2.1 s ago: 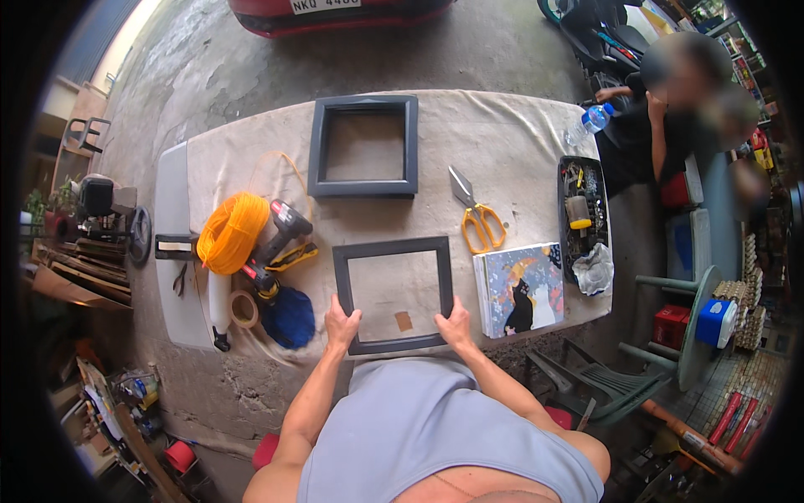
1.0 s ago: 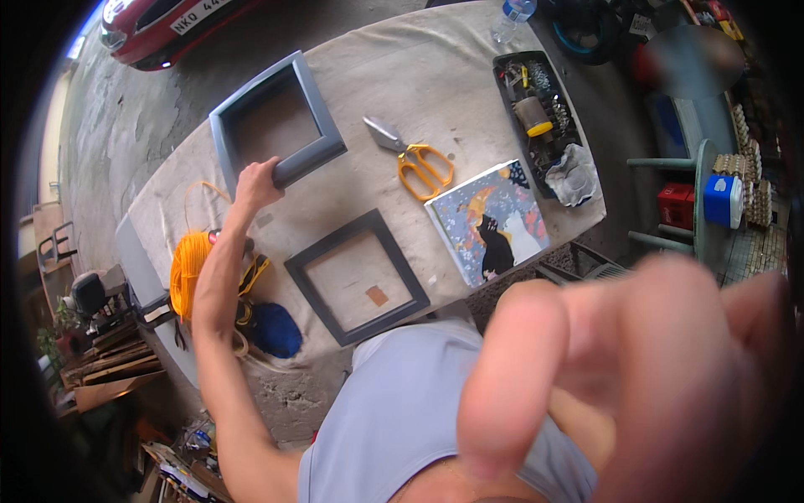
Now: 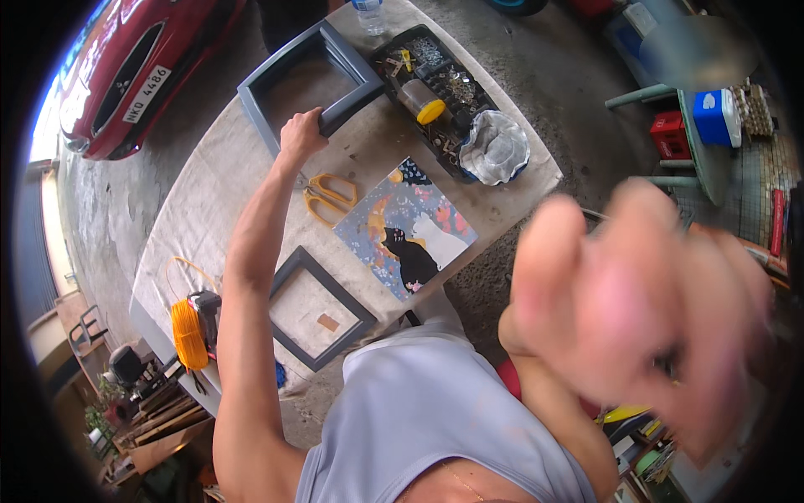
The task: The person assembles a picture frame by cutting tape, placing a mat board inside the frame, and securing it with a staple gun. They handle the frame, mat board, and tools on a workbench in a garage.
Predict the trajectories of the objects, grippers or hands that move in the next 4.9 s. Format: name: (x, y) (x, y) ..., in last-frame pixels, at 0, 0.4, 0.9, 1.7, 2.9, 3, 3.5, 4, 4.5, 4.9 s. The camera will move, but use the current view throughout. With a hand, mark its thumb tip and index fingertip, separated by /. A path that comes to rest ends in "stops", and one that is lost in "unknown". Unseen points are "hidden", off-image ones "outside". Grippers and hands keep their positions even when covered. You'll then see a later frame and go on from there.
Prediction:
stack of dark picture frames: (310, 88) (316, 91) (317, 93) (316, 110) stops
yellow-handled scissors: (319, 192) (319, 192) (299, 171) (274, 195) (182, 264) stops
cat painting canvas with white and brown back: (406, 230) (406, 230) (406, 230) (406, 230) (406, 230) (406, 230) (406, 229) (321, 325) (312, 311) (309, 309)
left hand: (320, 135)/(326, 110) (330, 142)/(332, 118) (335, 143)/(334, 122) (263, 282)/(234, 279) (273, 319)/(256, 321) (279, 320)/(265, 322) (405, 255)/(383, 253) (289, 336)/(295, 321) (306, 325)/(290, 322) (302, 324)/(290, 320)
right hand: (560, 481)/(596, 384) (431, 209)/(434, 199) (316, 211)/(319, 182) (282, 219)/(280, 191) (440, 232)/(449, 213) (448, 224)/(459, 202) (455, 193)/(460, 184) (360, 280)/(342, 275) (338, 290)/(334, 266) (340, 280)/(336, 264)

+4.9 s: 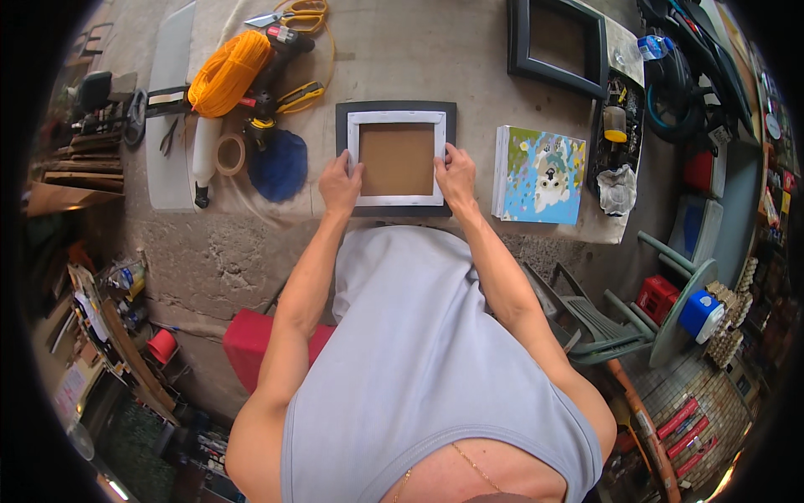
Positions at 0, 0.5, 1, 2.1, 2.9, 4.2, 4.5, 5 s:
single dark picture frame: (396, 158) (396, 158) (396, 160) (398, 159) (397, 159) (384, 149) (387, 148) (389, 143)
left hand: (360, 166)/(348, 153) (351, 164)/(320, 151) (359, 174)/(337, 158) (349, 169)/(337, 166) (345, 168)/(336, 165) (356, 162)/(346, 145) stops
right hand: (438, 160)/(445, 145) (441, 157)/(458, 146) (442, 159)/(454, 141) (434, 157)/(440, 140) (434, 159)/(438, 142) (461, 148)/(476, 129) (462, 155)/(476, 132) (458, 156)/(459, 136)

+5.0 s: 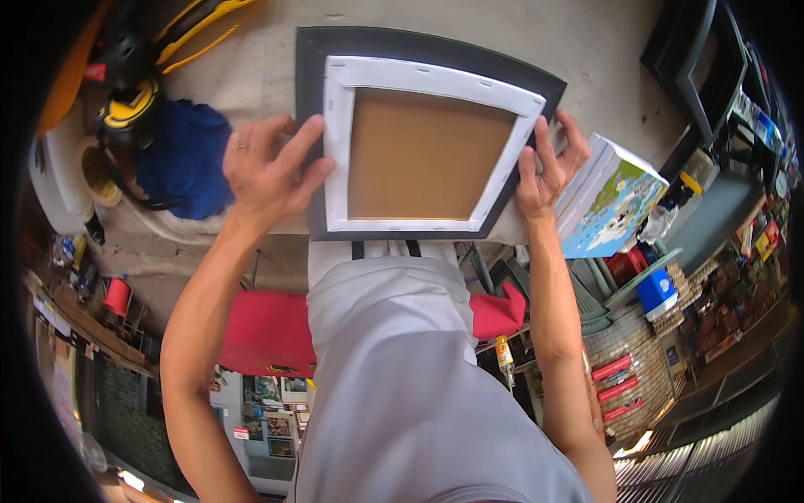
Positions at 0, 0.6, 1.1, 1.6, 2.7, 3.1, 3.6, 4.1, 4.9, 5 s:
left hand: (326, 159)/(323, 119) (321, 161)/(311, 117) (312, 147)/(304, 109) (312, 140)/(303, 105) (327, 148)/(317, 110) (332, 148)/(294, 91) (340, 155)/(324, 109) (336, 148)/(334, 106) (329, 154)/(331, 107) (329, 154)/(330, 109)
right hand: (519, 149)/(531, 121) (514, 147)/(526, 119) (514, 141)/(530, 110) (510, 142)/(532, 113) (505, 138)/(525, 112) (513, 137)/(531, 109) (530, 131)/(548, 103) stops

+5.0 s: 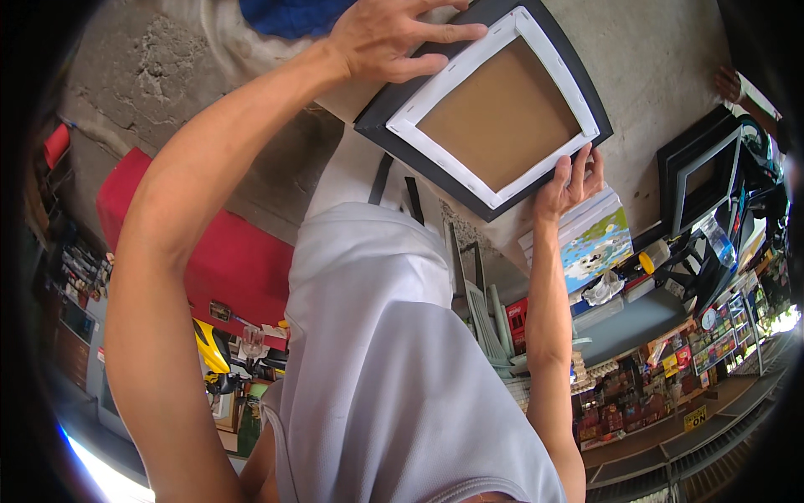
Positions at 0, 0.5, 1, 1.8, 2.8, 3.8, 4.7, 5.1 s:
single dark picture frame: (492, 107) (490, 105) (481, 107) (465, 96) (461, 92) (460, 92) (463, 95) (456, 95)
cat painting canvas with white and brown back: (498, 112) (497, 111) (497, 116) (489, 111) (487, 107) (485, 107) (484, 108) (478, 108)
left hand: (441, 64)/(483, 34) (444, 64)/(489, 35) (430, 64)/(469, 26) (421, 59)/(451, 20) (409, 55)/(439, 11) (414, 59)/(441, 14) unknown
right hand: (564, 159)/(583, 144) (553, 157)/(576, 145) (541, 150)/(568, 137) stops

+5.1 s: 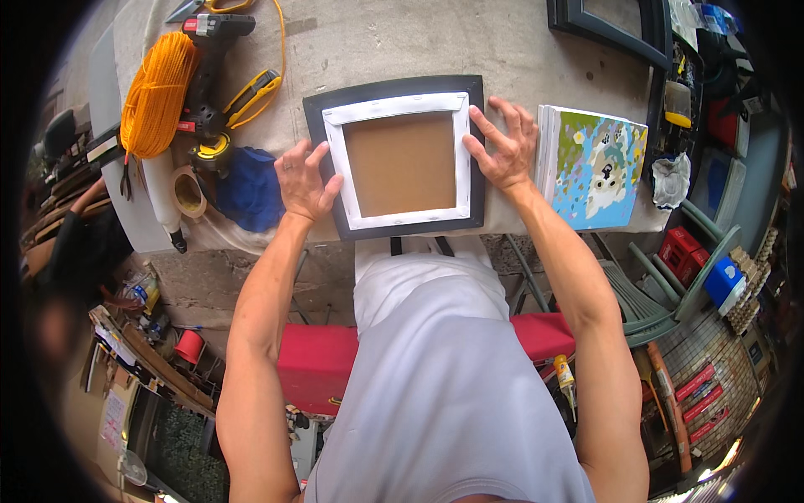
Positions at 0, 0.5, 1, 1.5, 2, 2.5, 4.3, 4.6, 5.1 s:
cat painting canvas with white and brown back: (401, 163) (401, 163) (400, 163) (401, 164) (399, 158) (369, 129) (412, 158) (405, 160) (397, 153)
red and black staple gun: hidden hidden hidden hidden hidden (539, 383) (506, 398) (530, 395) (487, 287)
left hand: (342, 177)/(324, 145) (342, 177)/(324, 144) (342, 177)/(324, 144) (342, 179)/(325, 146) (329, 177)/(311, 143) (318, 155)/(303, 119) (415, 224)/(417, 188) (434, 229)/(467, 187) (440, 228)/(477, 179)

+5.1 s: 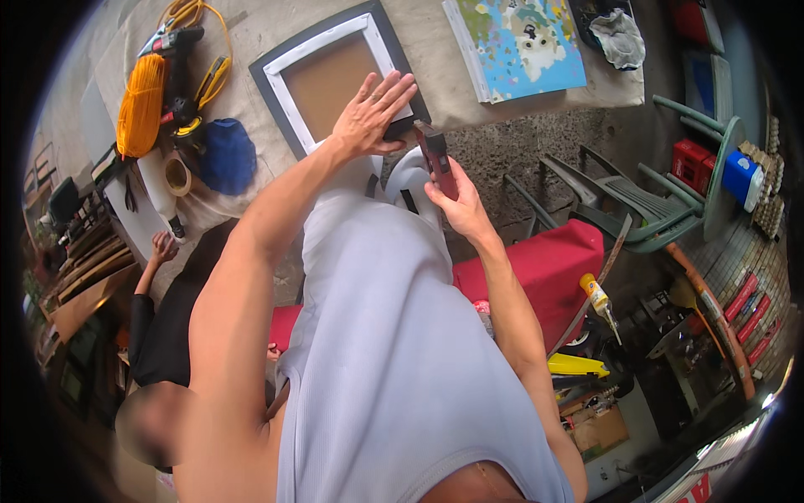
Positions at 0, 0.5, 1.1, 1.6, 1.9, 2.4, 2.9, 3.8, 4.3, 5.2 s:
red and black staple gun: (435, 158) (417, 149) (415, 145) (421, 157) (399, 161) (370, 164) (359, 167) (356, 162) (355, 163) (334, 180)
left hand: (401, 146)/(414, 85) (400, 148)/(416, 87) (399, 150)/(417, 90) (400, 151)/(418, 89) (392, 149)/(399, 77) (333, 126)/(323, 51) (332, 141)/(328, 54) unknown
right hand: (426, 187)/(435, 160) (415, 184)/(428, 163) (422, 184)/(430, 173) (429, 200)/(436, 185) (413, 205)/(420, 175) (389, 210)/(397, 178) (381, 214)/(390, 184) (382, 208)/(389, 182) (382, 212)/(388, 183) (369, 228)/(371, 200)

